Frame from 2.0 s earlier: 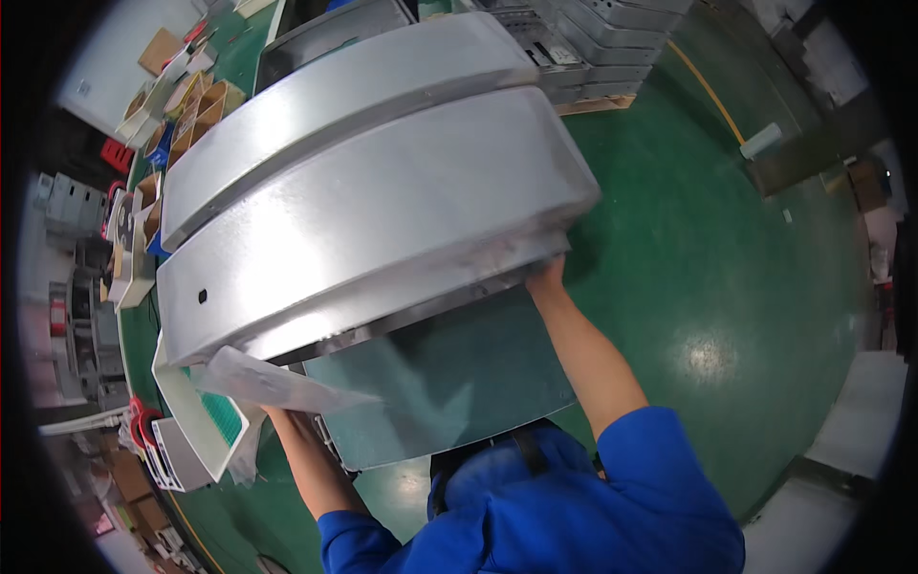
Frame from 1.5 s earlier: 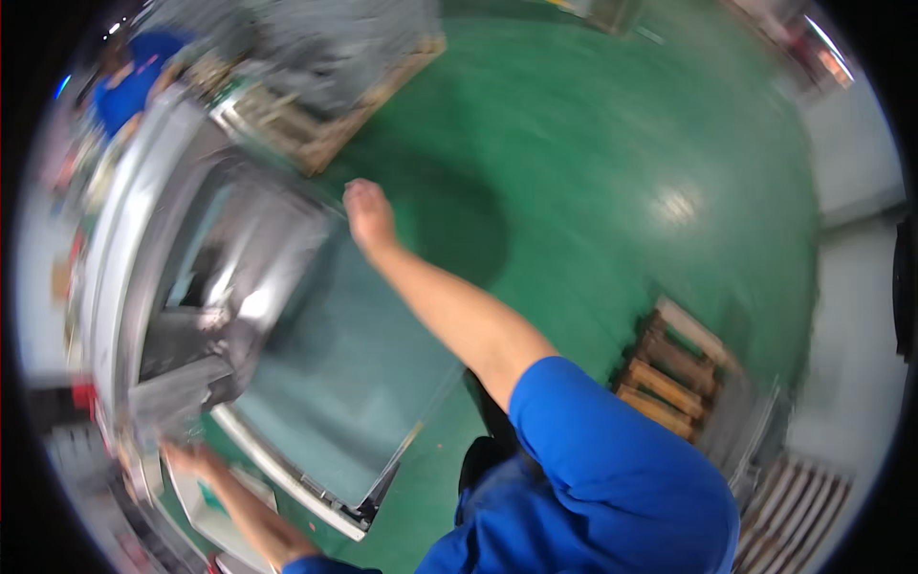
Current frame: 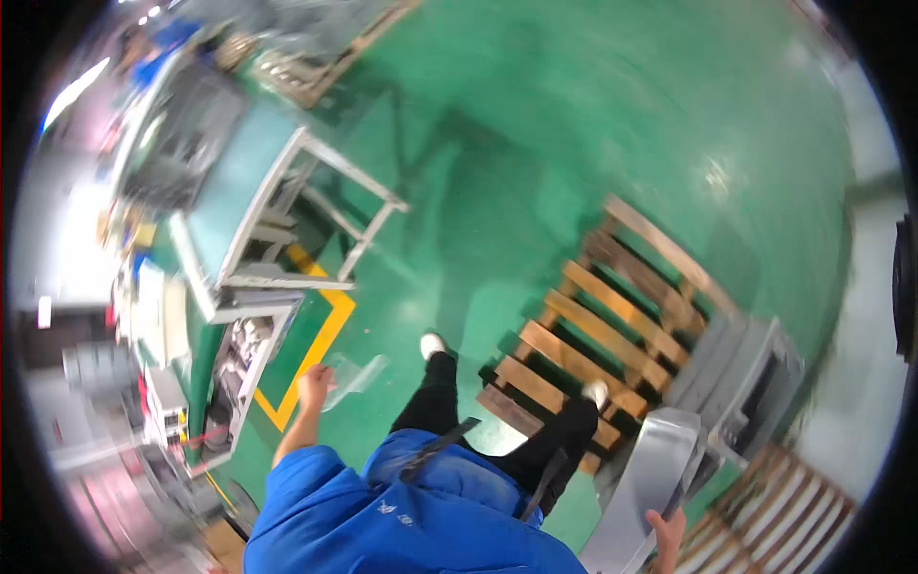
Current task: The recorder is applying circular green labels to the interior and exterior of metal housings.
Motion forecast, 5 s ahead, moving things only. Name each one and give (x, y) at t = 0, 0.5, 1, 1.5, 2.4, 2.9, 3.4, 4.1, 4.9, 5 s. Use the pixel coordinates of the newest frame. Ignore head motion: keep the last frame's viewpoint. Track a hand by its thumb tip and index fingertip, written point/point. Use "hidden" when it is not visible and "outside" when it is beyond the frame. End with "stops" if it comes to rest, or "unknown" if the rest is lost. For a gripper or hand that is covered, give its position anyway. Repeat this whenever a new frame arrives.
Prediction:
silver metal housing: (645, 495) (299, 186) (246, 186) stops
clear sheet of green labels: (353, 377) (235, 376) (162, 271) (190, 210) (223, 204) stops
round green label: hidden hidden hidden (180, 188) (222, 170) (234, 173) (232, 174) stops
left hand: (327, 369)/(327, 370) (220, 381)/(222, 379) (156, 277)/(158, 275) (192, 197)/(193, 197) (220, 201)/(225, 205) stops
right hand: (647, 516)/(664, 496) (276, 267)/(275, 218) (242, 225)/(238, 211) (191, 183)/(193, 183) (231, 169)/(231, 168) (241, 170)/(243, 169) (239, 171)/(241, 171) (239, 172)/(241, 170) (238, 171)/(238, 171) (236, 170)/(233, 171)

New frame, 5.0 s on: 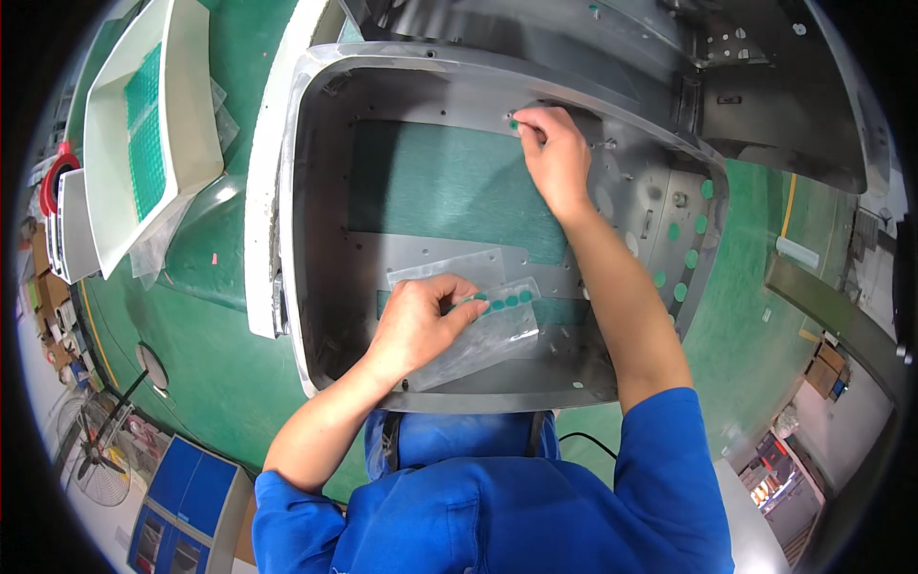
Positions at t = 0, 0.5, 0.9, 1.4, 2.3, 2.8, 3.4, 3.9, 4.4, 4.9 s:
clear sheet of green labels: (476, 316) (495, 317) (505, 328) (498, 321) (502, 321) (500, 318) (501, 345) (457, 449) (479, 460) (484, 437)
round green label: hidden hidden (524, 303) (604, 216) (589, 206) (590, 208) stops
round green label: hidden hidden hidden hidden hidden hidden hidden (477, 434) (501, 247) (494, 242)
left hand: (475, 307)/(468, 300) (497, 300)/(492, 283) (510, 310)/(507, 305) (509, 297)/(498, 294) (512, 301)/(501, 297) (510, 299)/(498, 294) (498, 376)/(488, 349) (461, 447)/(451, 437) (466, 446)/(461, 441) (471, 440)/(468, 433)
right hand: (526, 130)/(522, 120) (525, 296)/(521, 285) (545, 311)/(544, 300) (603, 220)/(605, 214) (595, 208)/(595, 208) (595, 209)/(600, 206) (545, 363)/(534, 349) (496, 438)/(494, 439) (505, 245)/(506, 241) (501, 240)/(501, 240)

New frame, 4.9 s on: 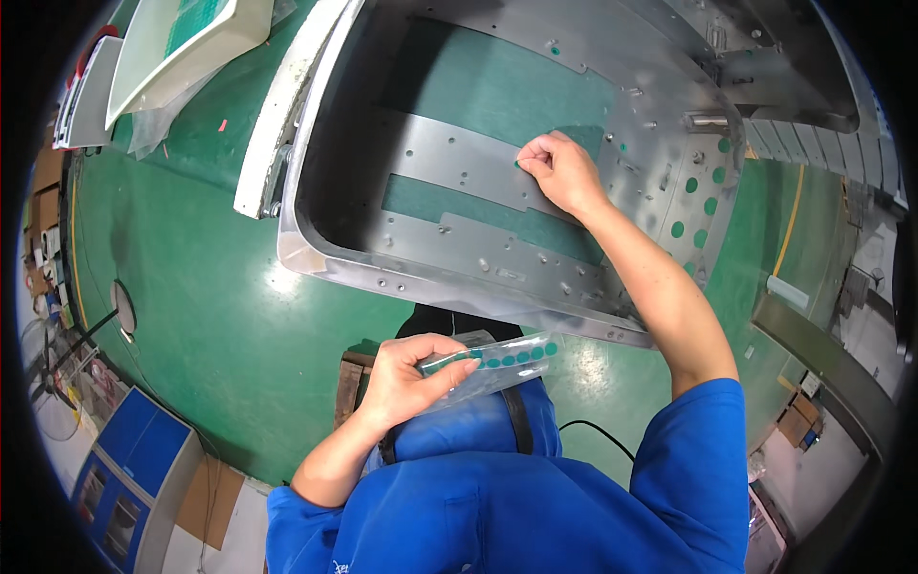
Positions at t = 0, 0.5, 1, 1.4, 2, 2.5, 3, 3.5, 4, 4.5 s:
clear sheet of green labels: (485, 366) (484, 360) (473, 349) (472, 339) (488, 365) (496, 363) (494, 363) (497, 365) (492, 368) (478, 351)
round green label: hidden hidden hidden hidden (498, 319) (531, 198) (523, 197) stops
left hand: (469, 367)/(465, 360) (468, 359)/(463, 351) (452, 349)/(445, 340) (451, 341)/(447, 325) (465, 333)/(465, 322) (470, 332)/(462, 336) (471, 332)/(463, 337) (476, 330)/(467, 334) (470, 334)/(461, 337) (441, 346)/(442, 332)
right hand: (525, 163)/(524, 163) (523, 165)/(527, 163) (518, 161)/(524, 139) (507, 327)/(503, 312) (519, 322)/(520, 321) (537, 199)/(538, 194) (534, 197)/(534, 197) (532, 198)/(532, 195) (530, 192)/(537, 182) (504, 339)/(499, 323)

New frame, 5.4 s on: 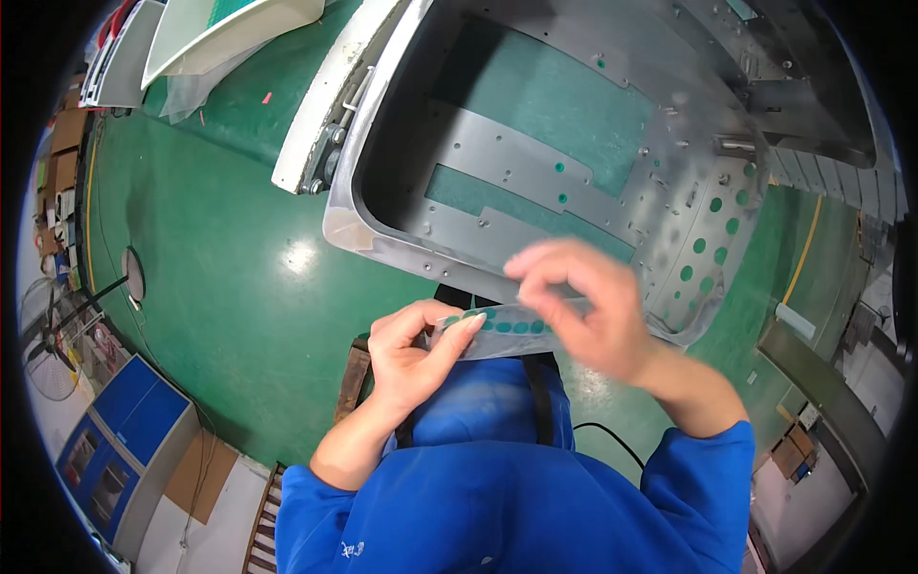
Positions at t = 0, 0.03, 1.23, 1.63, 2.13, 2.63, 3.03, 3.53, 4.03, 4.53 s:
clear sheet of green labels: (509, 330) (508, 334) (517, 349) (519, 349) (517, 348) (483, 312) (474, 295) (507, 258) (510, 288) (509, 290)
round green label: (516, 291) (518, 261) (482, 223) stops
round green label: hidden hidden hidden hidden hidden hidden (452, 239) (466, 64) hidden hidden
left hand: (468, 322)/(461, 324) (470, 326)/(462, 328) (489, 355)/(479, 357) (486, 353)/(481, 356) (483, 353)/(476, 354) (439, 288)/(442, 282) (432, 249)/(428, 250) (443, 228)/(434, 229) (458, 259)/(452, 248) (454, 264)/(450, 252)
right hand: (532, 293)/(535, 288) (529, 268)/(531, 264) (497, 222)/(496, 221) (497, 223)/(495, 220) (494, 218)/(497, 199) (487, 291)/(478, 275) (478, 241)/(470, 228) (476, 71)/(473, 67) (464, 60)/(462, 55) (458, 58)/(456, 55)

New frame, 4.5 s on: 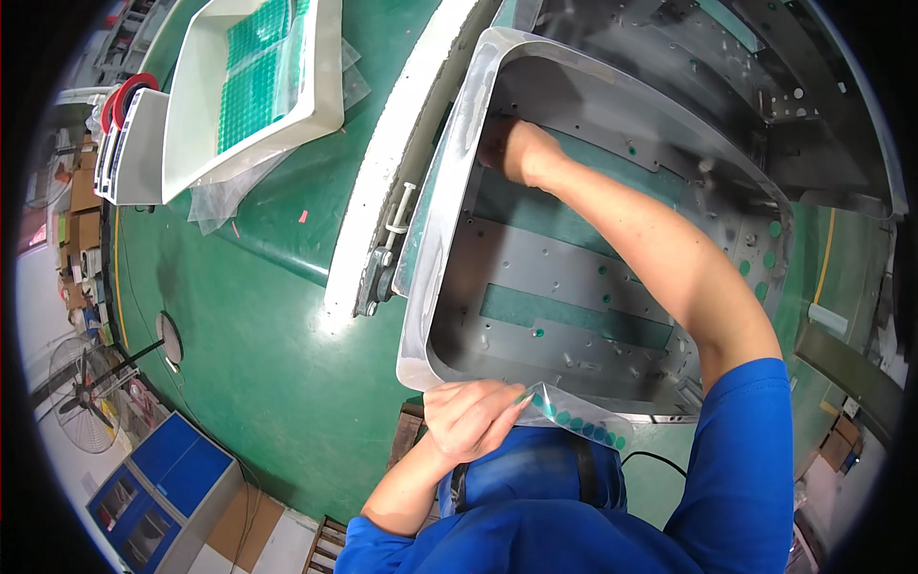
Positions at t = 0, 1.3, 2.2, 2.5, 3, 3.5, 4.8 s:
silver metal housing: (585, 247) (584, 248) (594, 246) (605, 251) (618, 422) (670, 166) (612, 255)
clear sheet of green labels: (567, 416) (569, 419) (566, 418) (513, 447) (308, 462) (395, 308) (671, 350)
left hand: (518, 396)/(515, 391) (519, 400)/(516, 392) (506, 393)/(501, 390) (458, 413)/(454, 415) (239, 381)/(252, 376) (321, 64)/(348, 56) (659, 294)/(659, 291)
right hand: (487, 155)/(484, 149) (488, 158)/(493, 158) (501, 215)/(486, 189) (604, 331)/(605, 304) (727, 500)/(731, 484) (806, 299)/(788, 265) (695, 302)/(686, 284)

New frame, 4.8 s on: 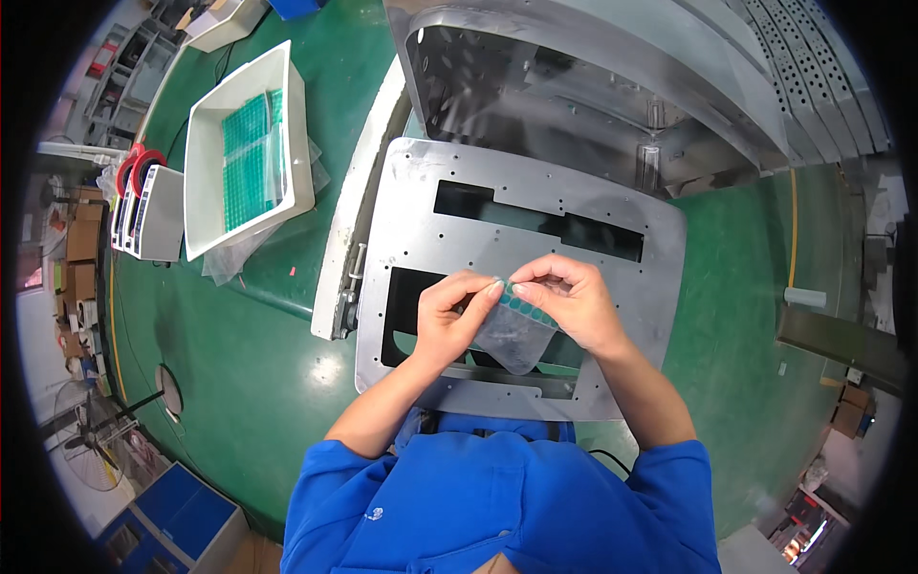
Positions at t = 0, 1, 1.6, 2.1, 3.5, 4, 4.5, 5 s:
clear sheet of green labels: (514, 324) (510, 293) (509, 294) (514, 332) (535, 345) (533, 346) (512, 346) (491, 352)
round green label: (506, 286) (508, 191) stops
round green label: hidden hidden hidden (499, 282) (551, 251) stops
left hand: (495, 290)/(499, 288) (476, 259)/(477, 262) (474, 261)/(476, 261) (490, 292)/(495, 290) (507, 300)/(512, 309) (504, 299)/(508, 308) (489, 313)/(488, 308) (456, 333)/(450, 317)
right hand: (521, 290)/(516, 281) (517, 188)/(519, 189) (512, 191)/(519, 187) (508, 289)/(504, 280) (558, 252)/(562, 251) (556, 252)/(565, 244) (516, 326)/(519, 319) (525, 345)/(526, 329)

